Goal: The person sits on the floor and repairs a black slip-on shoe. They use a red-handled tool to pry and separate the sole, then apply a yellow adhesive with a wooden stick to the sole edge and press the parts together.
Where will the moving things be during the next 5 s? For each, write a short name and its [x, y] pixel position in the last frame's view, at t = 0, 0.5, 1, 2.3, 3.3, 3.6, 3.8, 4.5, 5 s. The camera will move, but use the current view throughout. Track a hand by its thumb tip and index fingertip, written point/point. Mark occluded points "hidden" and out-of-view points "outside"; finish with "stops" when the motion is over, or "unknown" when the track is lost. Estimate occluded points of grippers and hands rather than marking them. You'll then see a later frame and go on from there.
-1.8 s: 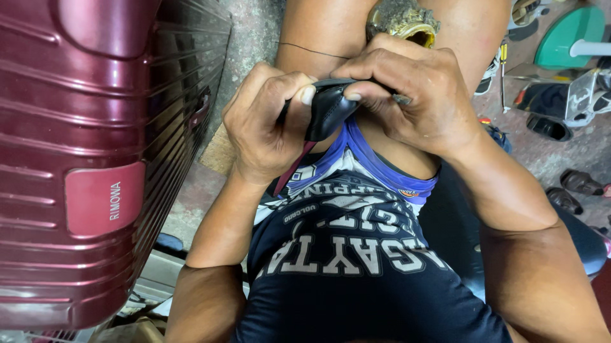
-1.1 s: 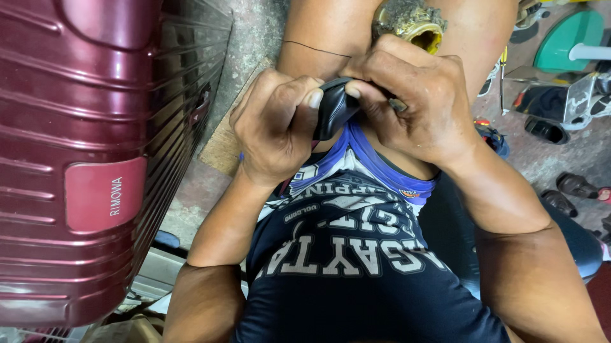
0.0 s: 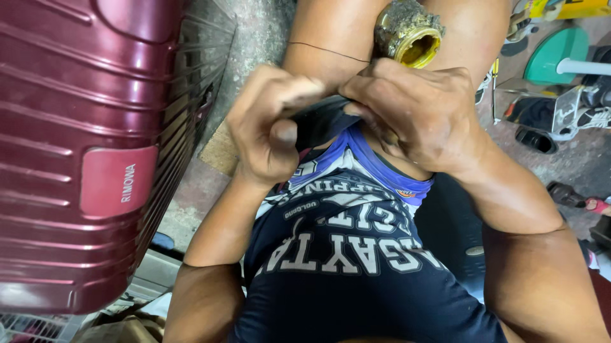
black slip-on shoe with grey sole: [323, 118] [306, 107] [319, 97] [335, 97] [326, 54] [329, 31] [326, 18] outside outside
wooden glue stick: [390, 139] [402, 163] [431, 162] [422, 148] [454, 164] [427, 168] [429, 156] [456, 121] [521, 66]
left hand: [283, 133]/[311, 84] [309, 168]/[311, 125] [261, 135]/[275, 153] [370, 104]/[353, 83] [360, 127]/[357, 72] [359, 57]/[375, 41] [376, 40]/[379, 29] outside outside
right hand: [353, 108]/[351, 87] [374, 103]/[389, 94] [404, 108]/[419, 99] [370, 118]/[387, 89] [405, 110]/[423, 99] [392, 111]/[405, 105] [388, 105]/[408, 91] [402, 64]/[429, 42] [426, 54]/outside

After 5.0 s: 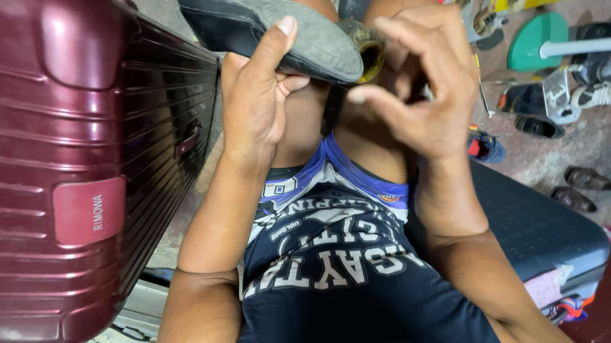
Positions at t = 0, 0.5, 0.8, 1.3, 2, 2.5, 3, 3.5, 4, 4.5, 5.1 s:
black slip-on shoe with grey sole: [272, 36] [276, 2] outside outside outside outside [422, 0] [415, 31] [394, 80] [371, 95] [359, 102]
crusty jar of yellow adhesive: [365, 52] [366, 60] [487, 7] [414, 25] [395, 14] hidden hidden hidden [419, 26] stops
wooden glue stick: [427, 92] [389, 79] hidden hidden hidden [496, 8] [469, 54] hidden hidden hidden hidden
left hand: [283, 25]/[296, 22] outside outside outside outside outside [372, 1]/outside [375, 79]/[403, 88] [393, 118]/[389, 19] [372, 123]/[351, 40] [370, 114]/[352, 50]
right hand: [348, 92]/[381, 32] [355, 82]/[373, 13] [479, 6]/[493, 14] [406, 30]/[431, 8] [388, 14]/outside outside [408, 33]/outside [418, 30]/outside [383, 88]/[391, 17] [391, 84]/[379, 30] [374, 87]/[364, 36]

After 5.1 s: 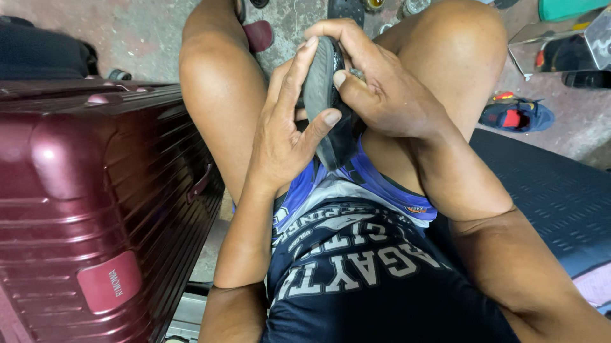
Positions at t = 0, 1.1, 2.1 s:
black slip-on shoe with grey sole: [329, 100] [321, 86] [322, 77]
left hand: [342, 111]/[308, 48] [335, 98]/[312, 55] [322, 80]/[314, 45]
right hand: [343, 80]/[317, 31] [326, 75]/[309, 33] [332, 62]/[307, 31]

